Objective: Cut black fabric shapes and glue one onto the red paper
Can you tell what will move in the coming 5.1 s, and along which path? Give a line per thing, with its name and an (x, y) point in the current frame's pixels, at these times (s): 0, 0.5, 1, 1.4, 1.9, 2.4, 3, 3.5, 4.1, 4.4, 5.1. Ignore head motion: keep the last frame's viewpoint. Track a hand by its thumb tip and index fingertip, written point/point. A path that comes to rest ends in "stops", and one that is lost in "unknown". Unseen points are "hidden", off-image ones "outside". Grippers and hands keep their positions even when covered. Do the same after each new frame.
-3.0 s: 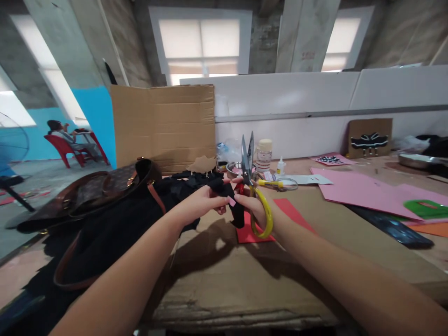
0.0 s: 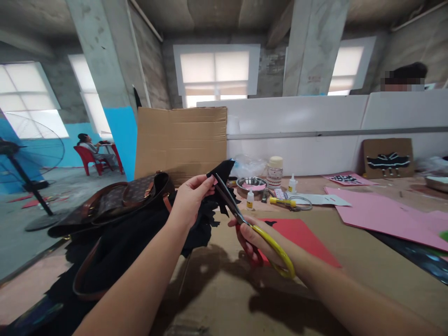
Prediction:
black fabric scrap: (223, 179) (227, 179) (229, 177) stops
small pink template with black fabric cutout: (214, 181) (220, 185) (224, 187) stops
left hand: (219, 178)/(214, 179) (224, 182)/(219, 185) (228, 183)/(220, 188) (229, 185)/(221, 190) (228, 185)/(221, 190) (231, 187)/(227, 188) (230, 187)/(221, 193) (230, 188)/(221, 194) (228, 185)/(221, 184) stops

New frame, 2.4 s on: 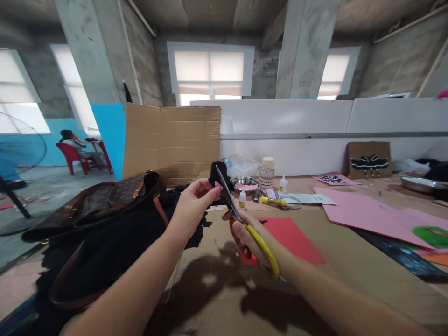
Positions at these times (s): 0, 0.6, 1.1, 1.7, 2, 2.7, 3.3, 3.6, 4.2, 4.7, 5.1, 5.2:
left hand: (222, 187)/(218, 188) (221, 187)/(212, 193) (222, 188)/(212, 193) (219, 185)/(212, 183) (219, 184)/(211, 185) (220, 186)/(212, 183) (220, 185)/(212, 182) stops

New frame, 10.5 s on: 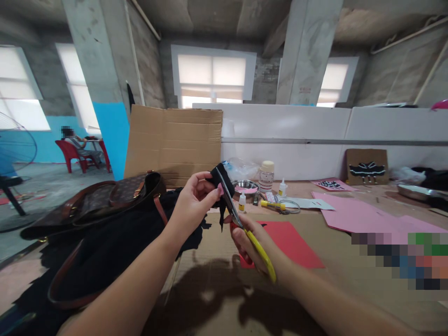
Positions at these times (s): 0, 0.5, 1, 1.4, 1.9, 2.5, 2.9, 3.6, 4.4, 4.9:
yellow and red handled scissors: (240, 225) (240, 225) (240, 225) (240, 225) (238, 226) (235, 227) (236, 227) (237, 227) (244, 215) (249, 211)
black fabric scrap: (223, 183) (223, 182) (223, 182) (222, 184) (221, 188) (222, 195) (225, 200) (212, 240) stops
small pink template with black fabric cutout: (221, 189) (220, 188) (218, 188) (214, 188) (210, 185) (208, 186) (209, 191) (210, 192) (230, 224) (234, 216)
left hand: (223, 188)/(213, 177) (222, 188)/(213, 177) (221, 188)/(212, 177) (216, 185)/(208, 173) (209, 179)/(201, 170) (210, 182)/(202, 171) (212, 188)/(207, 174) (213, 188)/(208, 175) (235, 222)/(235, 211) (235, 213)/(235, 211)
right hand: (232, 226)/(225, 224) (232, 226)/(225, 225) (231, 227)/(225, 224) (230, 227)/(225, 226) (229, 226)/(224, 228) (229, 229)/(221, 228) (231, 228)/(222, 228) (226, 226)/(223, 226) (231, 228)/(233, 218) (234, 219)/(237, 205)

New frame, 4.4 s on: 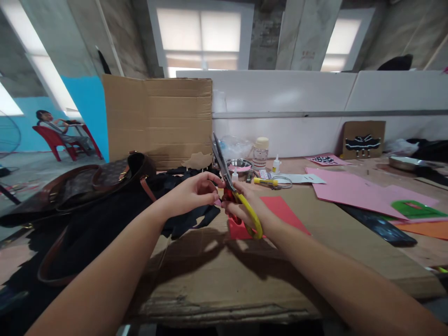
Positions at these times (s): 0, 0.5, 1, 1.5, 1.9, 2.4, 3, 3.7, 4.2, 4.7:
yellow and red handled scissors: (233, 191) (238, 186) (238, 186) (233, 197) (227, 201) stops
small pink template with black fabric cutout: (218, 201) (222, 193) (228, 191) (207, 168) (204, 165) (205, 167) (203, 165) stops
left hand: (222, 198)/(223, 187) (222, 190)/(223, 188) (229, 194)/(227, 198) (211, 167)/(209, 172) (207, 165)/(205, 171) (211, 167)/(206, 174) (208, 166)/(205, 173) stops
right hand: (220, 204)/(222, 195) (222, 196)/(225, 182) (221, 195)/(226, 180) (219, 197)/(219, 192) (215, 206)/(214, 199) (214, 204)/(213, 198) (212, 203)/(213, 201) (212, 205)/(213, 201) stops

